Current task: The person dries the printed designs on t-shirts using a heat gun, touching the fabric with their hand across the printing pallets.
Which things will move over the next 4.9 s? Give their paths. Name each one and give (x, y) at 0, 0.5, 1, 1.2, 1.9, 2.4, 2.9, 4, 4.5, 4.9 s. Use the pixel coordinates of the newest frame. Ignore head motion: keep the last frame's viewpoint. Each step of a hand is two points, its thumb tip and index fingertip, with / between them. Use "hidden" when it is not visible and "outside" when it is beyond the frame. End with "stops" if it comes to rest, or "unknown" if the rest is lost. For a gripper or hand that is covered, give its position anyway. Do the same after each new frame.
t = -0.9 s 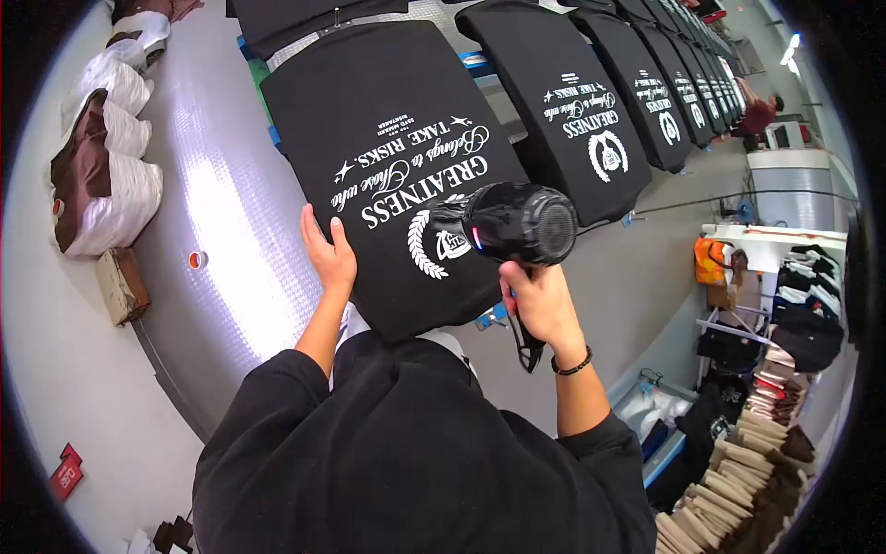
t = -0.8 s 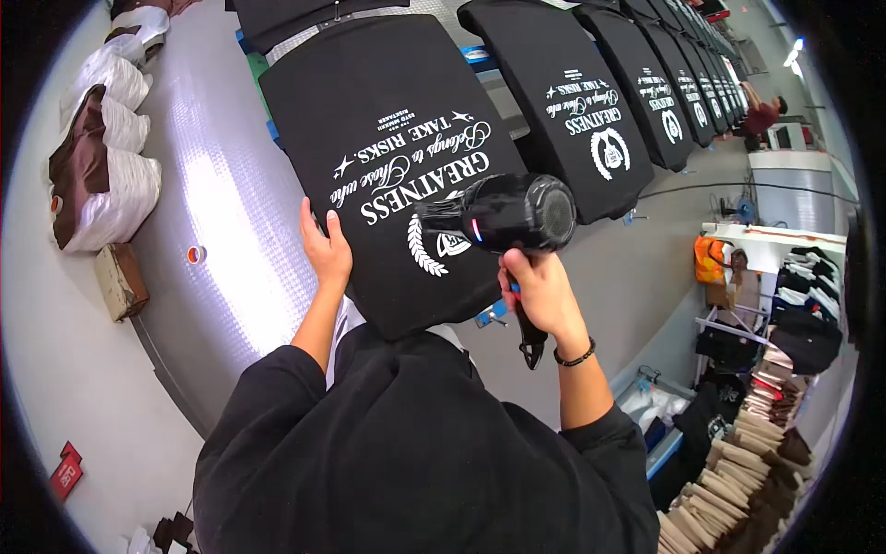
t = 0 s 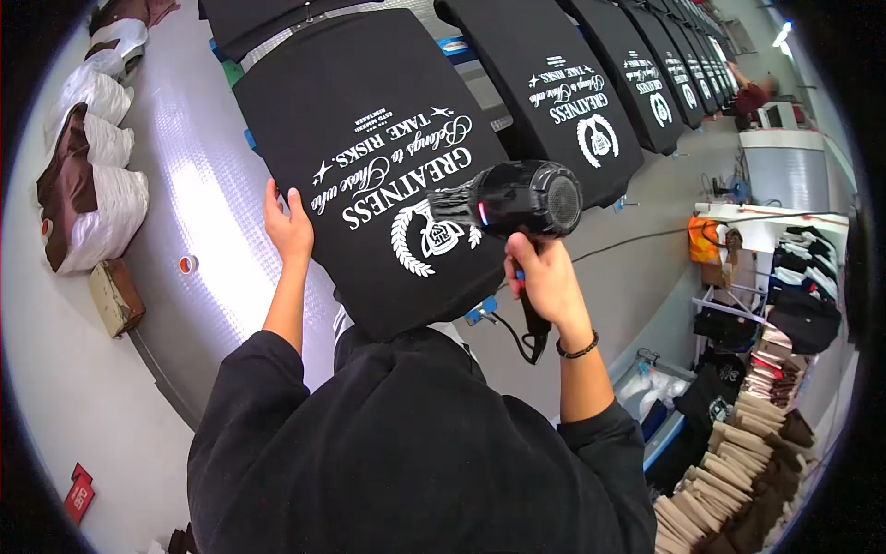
black hair dryer: (519, 201) (558, 237) (489, 234) (527, 201) (544, 202) (522, 121) (443, 85) (466, 162) (517, 144) (543, 113)
left hand: (292, 189)/(271, 180) (290, 181)/(272, 176) (293, 191)/(275, 185) (290, 190)/(275, 184) (148, 505)/(152, 486) (125, 335)/(147, 287) (261, 154)/(261, 159) (257, 115)/(237, 111) (261, 77)/(230, 78) (261, 77)/(231, 77)
right hand: (506, 241)/(510, 261) (545, 270)/(548, 287) (483, 280)/(491, 291) (511, 239)/(516, 253) (528, 241)/(532, 258) (507, 153)/(510, 176) (436, 116)/(441, 143) (462, 195)/(463, 222) (523, 165)/(514, 192) (538, 131)/(537, 161)

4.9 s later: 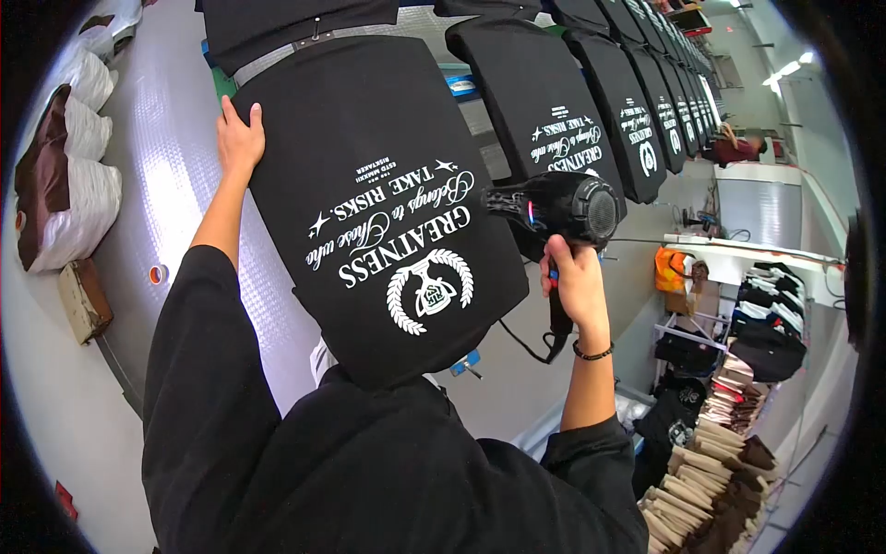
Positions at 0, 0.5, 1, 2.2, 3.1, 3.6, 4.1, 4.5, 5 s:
black hair dryer: (563, 208) (478, 216) (477, 175) (496, 143) (478, 134) (563, 186) (572, 207) (462, 197) (462, 228)
left hand: (257, 102)/(222, 96) (255, 103)/(221, 96) (254, 104)/(221, 96) (194, 435)/(255, 321) unknown
right hand: (557, 230)/(548, 252) (469, 253)/(470, 273) (464, 209)/(464, 230) (494, 167)/(482, 207) (468, 171)/(472, 204) (557, 209)/(546, 234) (571, 231)/(551, 246) (462, 227)/(462, 258) (460, 264)/(462, 287)

